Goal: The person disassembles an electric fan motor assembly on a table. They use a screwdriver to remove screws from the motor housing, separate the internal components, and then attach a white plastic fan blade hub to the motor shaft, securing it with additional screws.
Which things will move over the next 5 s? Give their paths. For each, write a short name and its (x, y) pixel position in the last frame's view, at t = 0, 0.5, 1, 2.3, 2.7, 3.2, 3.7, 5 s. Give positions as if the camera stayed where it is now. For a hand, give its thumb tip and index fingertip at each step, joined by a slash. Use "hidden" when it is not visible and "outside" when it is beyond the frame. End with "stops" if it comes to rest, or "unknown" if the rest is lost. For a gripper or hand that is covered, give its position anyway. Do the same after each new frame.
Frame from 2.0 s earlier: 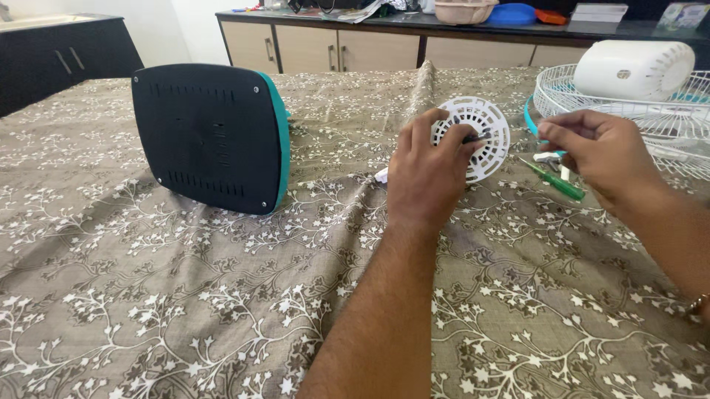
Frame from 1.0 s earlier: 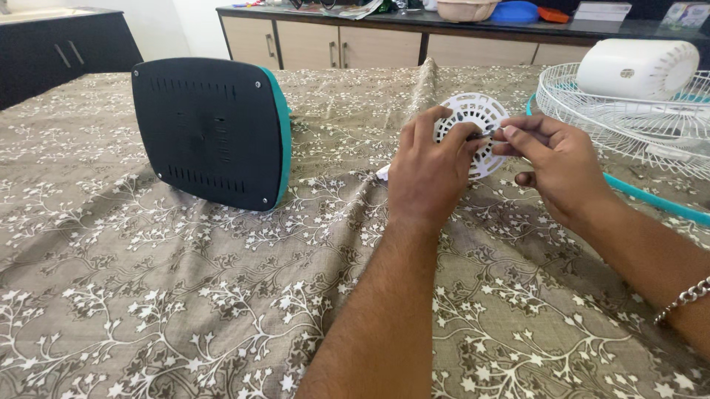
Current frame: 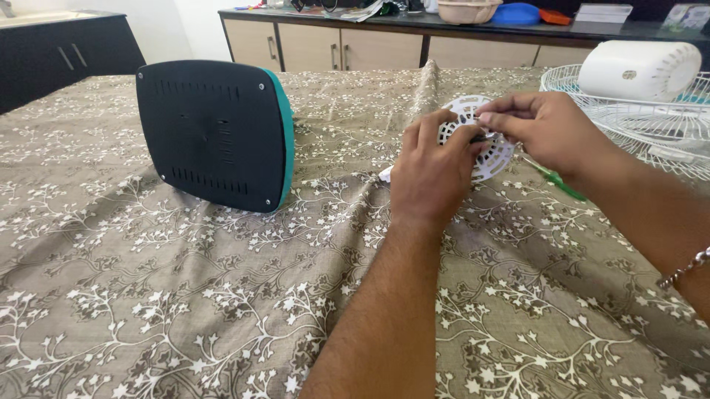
green-handled screwdriver: (558, 182) (558, 182) (558, 182) (558, 182) (558, 182) (558, 182) (550, 127) (575, 98)
small metal screw: (476, 115) (460, 117) (460, 117) (460, 120) (459, 116) hidden hidden hidden
right hand: (488, 121)/(480, 117) (470, 119)/(465, 115) (471, 119)/(472, 111) (477, 125)/(466, 113) (467, 115)/(473, 102) (551, 143)/(581, 142) (561, 127)/(563, 129) (535, 114)/(550, 104)

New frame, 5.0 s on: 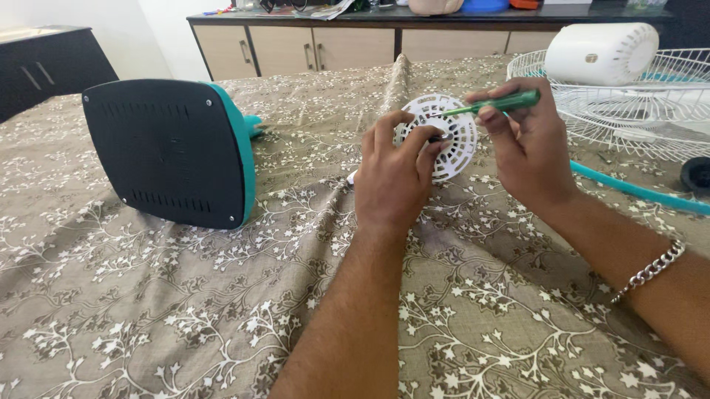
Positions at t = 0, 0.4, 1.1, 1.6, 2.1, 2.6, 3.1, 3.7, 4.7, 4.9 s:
green-handled screwdriver: (494, 105) (472, 116) (439, 105) (426, 111) (417, 112) (416, 120) (418, 117) (403, 110) (406, 114) (407, 115)
right hand: (484, 114)/(499, 103) (465, 126)/(476, 108) (432, 118)/(437, 86) (429, 124)/(414, 91) (445, 115)/(426, 84) (432, 124)/(420, 102) (425, 122)/(416, 92) (442, 106)/(428, 75) (423, 120)/(409, 97) (441, 124)/(426, 100)

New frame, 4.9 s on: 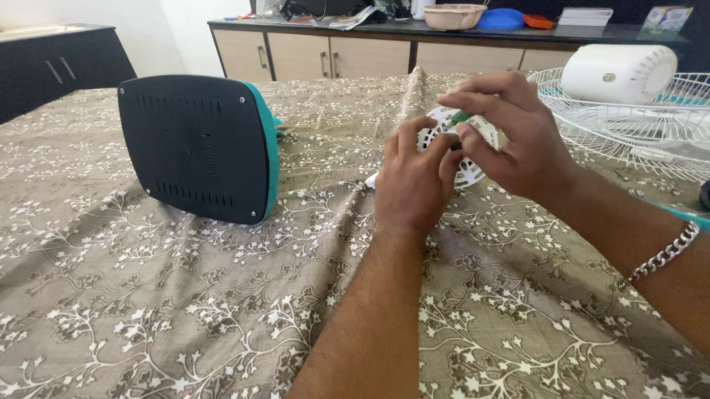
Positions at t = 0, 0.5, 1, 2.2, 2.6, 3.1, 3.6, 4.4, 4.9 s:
green-handled screwdriver: (459, 116) (458, 109) (456, 110) (471, 112) (509, 88) (513, 88) (496, 103) (494, 105) (499, 100)
right hand: (468, 130)/(456, 106) (465, 116)/(450, 90) (460, 117)/(444, 88) (462, 127)/(463, 88) (495, 95)/(519, 59) (508, 93)/(511, 77) (487, 112)/(491, 94) stops

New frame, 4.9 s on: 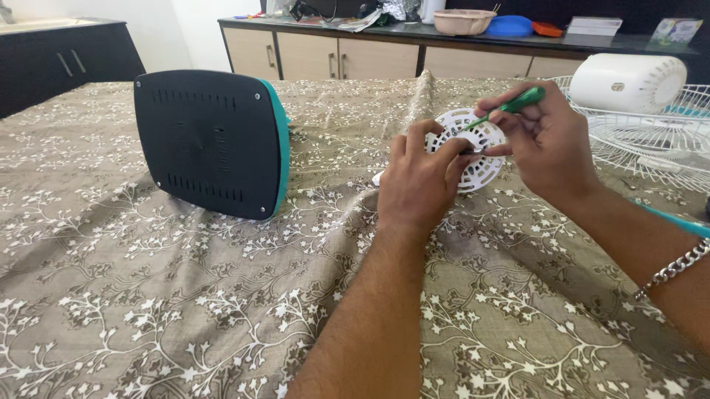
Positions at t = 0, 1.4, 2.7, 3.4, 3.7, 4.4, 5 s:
green-handled screwdriver: (509, 106) (471, 130) (526, 205) (529, 206) (533, 209) (530, 203) (532, 186)
left hand: (468, 159)/(464, 151) (463, 156)/(460, 144) (471, 196)/(436, 117) (461, 191)/(424, 129) (430, 193)/(420, 121) (429, 185)/(419, 134) (430, 177)/(420, 130)
right hand: (498, 116)/(503, 98) (466, 139)/(464, 122) (493, 159)/(484, 165) (495, 161)/(486, 163) (494, 161)/(484, 165) (499, 163)/(489, 165) (521, 181)/(516, 172)

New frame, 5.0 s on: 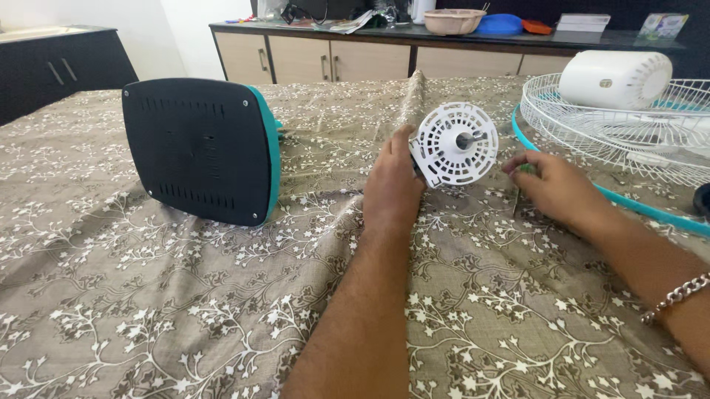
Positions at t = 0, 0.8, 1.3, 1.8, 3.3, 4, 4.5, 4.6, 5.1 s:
green-handled screwdriver: (521, 183) (492, 187) stops
small metal screw: hidden hidden hidden (578, 201) (499, 149) (471, 158) (466, 154) stops
right hand: (511, 178)/(506, 170) (576, 183)/(577, 174) (591, 201)/(592, 195) (584, 203)/(589, 199) (517, 149)/(508, 145) (488, 157)/(478, 159) (474, 158)/(473, 154) stops

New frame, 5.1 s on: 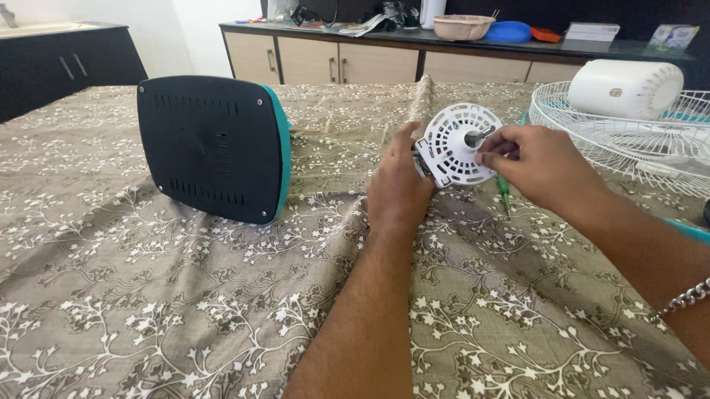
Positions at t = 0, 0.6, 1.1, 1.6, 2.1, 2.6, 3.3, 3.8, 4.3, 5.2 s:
green-handled screwdriver: (504, 190) (504, 190) (504, 190) (504, 190) (504, 190) (504, 190) (504, 190) (512, 182) (561, 134) (534, 151)
left hand: (435, 176)/(414, 125) (432, 179)/(409, 121) (433, 176)/(409, 119) (433, 179)/(407, 120) (431, 176)/(420, 123) (436, 182)/(437, 126) (471, 192)/(432, 126) (473, 196)/(436, 126) (474, 196)/(434, 127) (478, 199)/(439, 130)
right hand: (483, 161)/(485, 153) (483, 168)/(480, 158) (485, 160)/(483, 154) (487, 173)/(483, 158) (508, 173)/(517, 135) (498, 178)/(502, 134) (517, 162)/(518, 152) (516, 195)/(515, 174) (547, 139)/(552, 127) (510, 156)/(529, 139)

